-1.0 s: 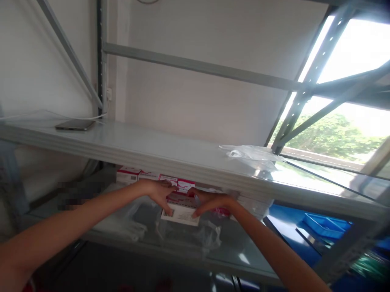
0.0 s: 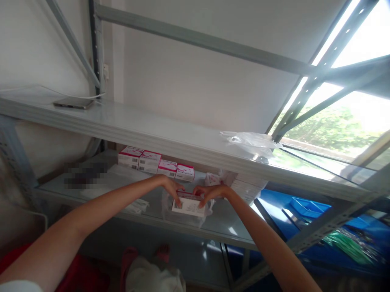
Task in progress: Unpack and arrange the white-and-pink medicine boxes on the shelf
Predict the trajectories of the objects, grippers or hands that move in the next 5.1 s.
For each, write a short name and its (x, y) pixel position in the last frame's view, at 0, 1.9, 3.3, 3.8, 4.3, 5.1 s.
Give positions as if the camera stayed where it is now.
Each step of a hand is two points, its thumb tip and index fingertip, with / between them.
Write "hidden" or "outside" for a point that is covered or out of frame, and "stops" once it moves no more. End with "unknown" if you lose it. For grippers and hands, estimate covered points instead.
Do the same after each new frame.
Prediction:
white-and-pink medicine boxes: (188, 204) (187, 205) (184, 210) stops
clear plastic bag: (186, 211) (185, 206) stops
left hand: (178, 205)/(185, 194) (170, 203)/(171, 207) (193, 187)/(199, 189) (187, 190)/(190, 192) (185, 190)/(186, 189) (188, 191)/(190, 190)
right hand: (201, 208)/(193, 197) (198, 194)/(197, 193) unknown

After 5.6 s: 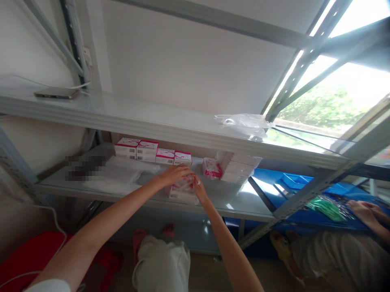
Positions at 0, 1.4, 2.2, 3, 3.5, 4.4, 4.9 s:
white-and-pink medicine boxes: (182, 191) (183, 191) (182, 189) (182, 188) (183, 186) (197, 170) (212, 167)
clear plastic bag: (182, 187) (183, 188) (182, 187) (183, 188) (183, 186) (197, 169) (212, 167)
left hand: (188, 177)/(191, 175) (190, 176)/(191, 174) (186, 175)/(188, 178) (165, 184)/(169, 185) (177, 195)/(179, 175) (186, 173)/(195, 160) (215, 168)/(211, 158)
right hand: (192, 177)/(188, 177) (193, 177)/(190, 180) (193, 179)/(189, 178) (198, 188)/(199, 191) (186, 191)/(191, 172) unknown

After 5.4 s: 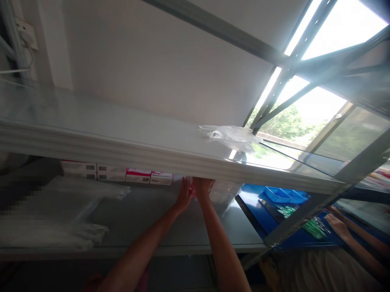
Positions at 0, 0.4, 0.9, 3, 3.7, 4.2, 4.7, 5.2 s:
clear plastic bag: hidden hidden hidden (87, 190) (71, 201) (85, 199) (86, 199) (82, 200)
left hand: (192, 189)/(189, 178) (194, 204)/(191, 189) (192, 206)/(192, 188) unknown
right hand: (195, 174)/(196, 172) (200, 206)/(205, 194) (198, 207)/(202, 194) (199, 196)/(203, 186) (183, 241)/(182, 225) (183, 244)/(180, 223) unknown

